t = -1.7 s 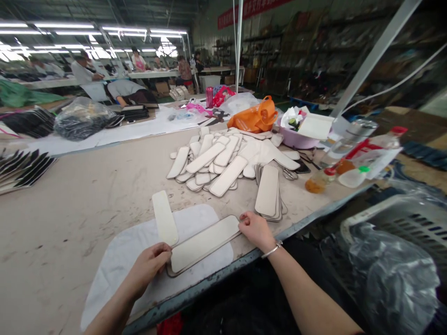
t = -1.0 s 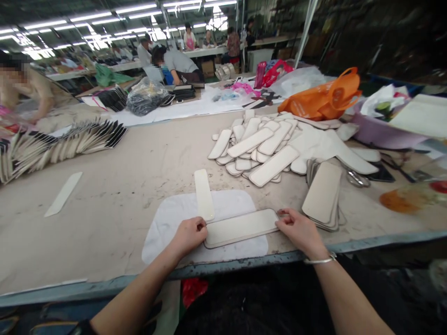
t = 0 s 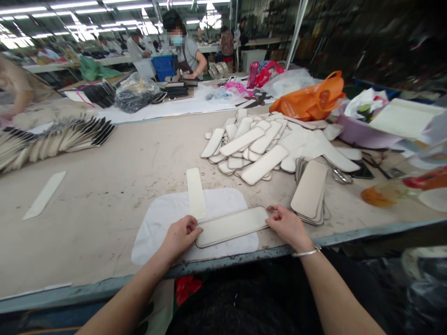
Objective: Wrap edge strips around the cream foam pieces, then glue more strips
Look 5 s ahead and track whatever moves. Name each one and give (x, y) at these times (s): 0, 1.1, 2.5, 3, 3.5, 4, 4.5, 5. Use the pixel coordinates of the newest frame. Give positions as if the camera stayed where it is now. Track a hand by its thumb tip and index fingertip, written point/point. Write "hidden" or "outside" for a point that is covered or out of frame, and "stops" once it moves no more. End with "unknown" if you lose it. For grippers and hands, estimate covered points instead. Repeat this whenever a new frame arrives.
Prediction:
cream foam strip: (233, 226) (229, 223) (229, 221) (229, 219) (225, 220) (229, 218) (231, 224) (233, 156)
beige dark-edged panel: (233, 236) (232, 232) (233, 234) (252, 230) (232, 237) (237, 236) (251, 248) hidden
left hand: (198, 229)/(196, 228) (196, 243)/(203, 236) (197, 245)/(203, 238) (199, 246)/(204, 238) (191, 237)/(195, 231) (220, 261)/(222, 231) (219, 240)/(221, 224) (242, 154)/(237, 156)
right hand: (271, 220)/(268, 211) (272, 219)/(266, 213) (275, 215)/(278, 200) (220, 254)/(220, 223) (254, 229)/(260, 209) (255, 226)/(262, 208) (278, 223)/(272, 211) (272, 219)/(266, 209)

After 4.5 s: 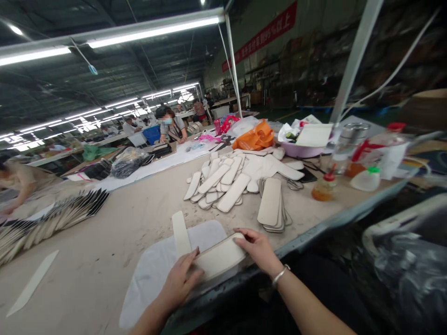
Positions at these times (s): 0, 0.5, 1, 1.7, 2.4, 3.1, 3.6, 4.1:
cream foam strip: (219, 257) (209, 193) (221, 179) stops
cream foam strip: (181, 234) (181, 234) (181, 234) (181, 234) (179, 235) (204, 254) (219, 253) (222, 254)
beige dark-edged panel: (270, 201) (270, 201) (272, 200) (216, 269) (215, 259) stops
left hand: (200, 272)/(201, 255) (203, 192)/(203, 194) (272, 213)/(262, 206) (202, 261)/(205, 255) (183, 259)/(182, 262) (168, 258)/(169, 253) (190, 262)/(188, 267) (191, 267)/(190, 272)
right hand: (238, 239)/(236, 231) (239, 237)/(237, 231) (233, 253)/(233, 251) (234, 257)/(227, 242) (226, 267)/(221, 254) (239, 236)/(237, 239) (251, 238)/(251, 236) (250, 238)/(252, 240)

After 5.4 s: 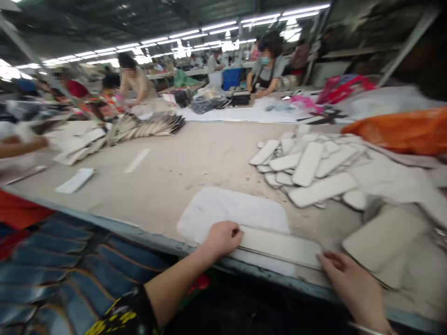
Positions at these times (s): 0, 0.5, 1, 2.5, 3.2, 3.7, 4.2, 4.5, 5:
cream foam strip: (279, 246) (283, 245) (281, 246) (283, 247) (292, 251) (310, 253) (295, 252) (283, 250) (281, 258)
beige dark-edged panel: (279, 258) (296, 261) (299, 263) (302, 267) (342, 285) (339, 289) (336, 293) (312, 284) (321, 303)
left hand: (241, 233)/(238, 236) (244, 232)/(237, 236) (245, 235)/(236, 234) (239, 248)/(246, 248) (241, 249)/(246, 249) (354, 291)/(360, 278) (257, 254)/(274, 241) (245, 254)/(257, 236) (251, 239)/(248, 236)
right hand: (326, 257)/(330, 261) (329, 258)/(327, 257) (330, 259)/(329, 256) (328, 257)/(326, 254) (255, 273)/(260, 240) (304, 261)/(319, 237) (311, 262)/(318, 242) (304, 259)/(314, 240) (325, 258)/(328, 244)

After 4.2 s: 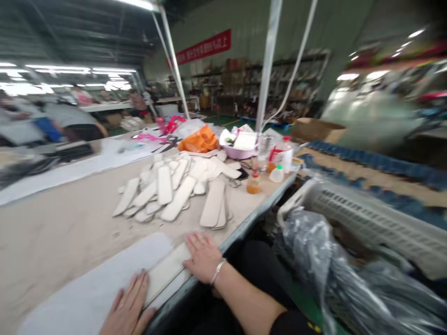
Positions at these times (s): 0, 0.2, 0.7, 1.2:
cream foam strip: (168, 270) (159, 280) (157, 290) (135, 229)
beige dark-edged panel: (171, 281) (162, 294) (161, 303) hidden
left hand: (151, 308)/(151, 280) (131, 332)/(133, 295) (126, 309)/(125, 308) (109, 227)/(106, 231)
right hand: (181, 264)/(184, 241) (180, 266)/(184, 242) (186, 251)/(188, 237) (195, 230)/(188, 229)

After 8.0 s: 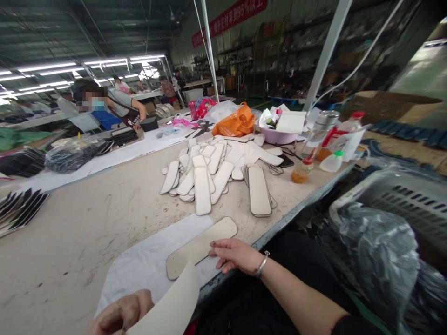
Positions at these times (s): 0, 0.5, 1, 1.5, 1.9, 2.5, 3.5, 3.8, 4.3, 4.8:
cream foam strip: hidden hidden (185, 280) (200, 247) stops
beige dark-edged panel: (200, 248) (200, 248) (200, 248) (200, 248) (183, 249) (181, 249) (182, 253) (177, 253) (178, 252) (181, 250)
right hand: (214, 251)/(210, 248) (213, 255)/(210, 253) (227, 238)/(226, 234) (230, 222)/(233, 222) stops

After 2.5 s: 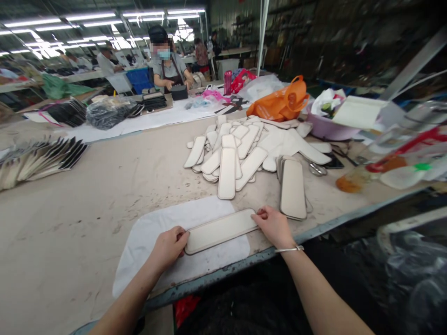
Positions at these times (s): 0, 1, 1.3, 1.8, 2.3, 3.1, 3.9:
beige dark-edged panel: (223, 242) (223, 246) (216, 245) (218, 244) (222, 243) (221, 275) (204, 304)
left hand: (189, 233)/(187, 240) (185, 237)/(182, 233) (186, 257)/(192, 249) (187, 256)/(193, 250) (187, 255)/(193, 250) (188, 257)/(193, 252) (258, 268)/(247, 231)
right hand: (255, 215)/(258, 216) (255, 216)/(258, 216) (254, 216)/(257, 216) (256, 216)/(256, 216) (256, 216)/(256, 216) (219, 258)/(218, 226) (244, 235)/(241, 217)

